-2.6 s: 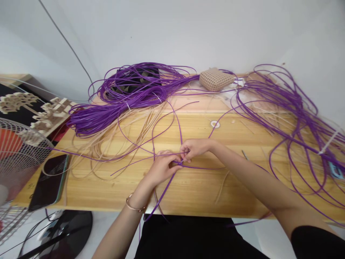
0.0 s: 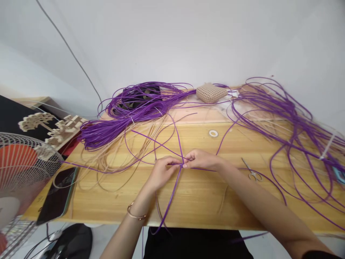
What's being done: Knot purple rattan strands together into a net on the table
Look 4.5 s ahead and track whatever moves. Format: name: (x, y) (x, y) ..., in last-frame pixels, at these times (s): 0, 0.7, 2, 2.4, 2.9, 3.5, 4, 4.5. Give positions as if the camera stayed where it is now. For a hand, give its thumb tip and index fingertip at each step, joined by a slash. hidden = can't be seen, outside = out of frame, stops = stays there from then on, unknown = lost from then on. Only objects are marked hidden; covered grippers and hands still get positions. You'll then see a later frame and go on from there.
right hand: (183, 168)/(184, 169) (184, 170)/(186, 170) (181, 164)/(184, 166) (184, 158)/(184, 161) (181, 156)/(180, 158) (180, 156)/(181, 159) (183, 158)/(181, 158) (185, 156)/(184, 158)

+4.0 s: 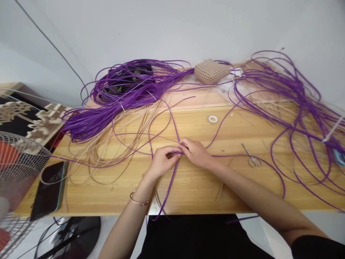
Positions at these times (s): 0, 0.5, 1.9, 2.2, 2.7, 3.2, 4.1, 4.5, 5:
right hand: (180, 147)/(178, 147) (182, 145)/(181, 147) (185, 152)/(191, 156) (184, 152)/(188, 156) (185, 158)/(191, 157) (185, 156)/(187, 157) (185, 156)/(190, 156) (187, 155)/(190, 156) (180, 130)/(183, 137)

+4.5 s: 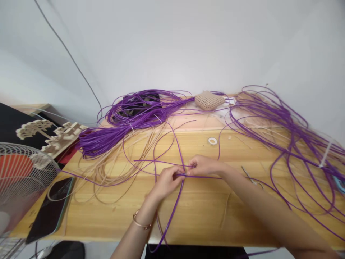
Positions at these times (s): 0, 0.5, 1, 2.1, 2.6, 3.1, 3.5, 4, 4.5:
knotted purple rattan strands: (184, 175) (187, 177) (190, 180) (189, 177) (189, 179) (189, 182) (188, 183) (185, 180) (186, 183)
left hand: (184, 177)/(185, 174) (186, 179)/(190, 178) (166, 152)/(171, 154) (111, 91)/(109, 94) (56, 73)/(51, 75) unknown
right hand: (189, 175)/(192, 177) (183, 150)/(185, 158) (186, 147)/(188, 152) (192, 144)/(191, 150) (190, 146)/(189, 144) (189, 147)/(188, 148) (185, 150)/(182, 150) (185, 147)/(186, 151) (185, 152)/(189, 156)

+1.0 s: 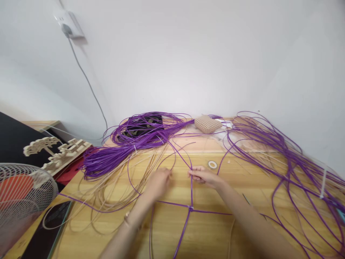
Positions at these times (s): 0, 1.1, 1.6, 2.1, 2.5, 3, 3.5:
left hand: (168, 175)/(172, 178) (123, 119)/(120, 120) (82, 107)/(80, 110) unknown
right hand: (187, 172)/(189, 176) (192, 168)/(191, 173) (191, 171)/(190, 168) (189, 172)/(189, 172) (186, 174)/(183, 174) (186, 171)/(187, 175) (186, 176)/(190, 180)

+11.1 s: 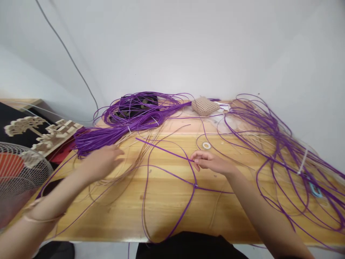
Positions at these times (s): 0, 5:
right hand: (193, 161)/(191, 162) (244, 59)/(233, 68)

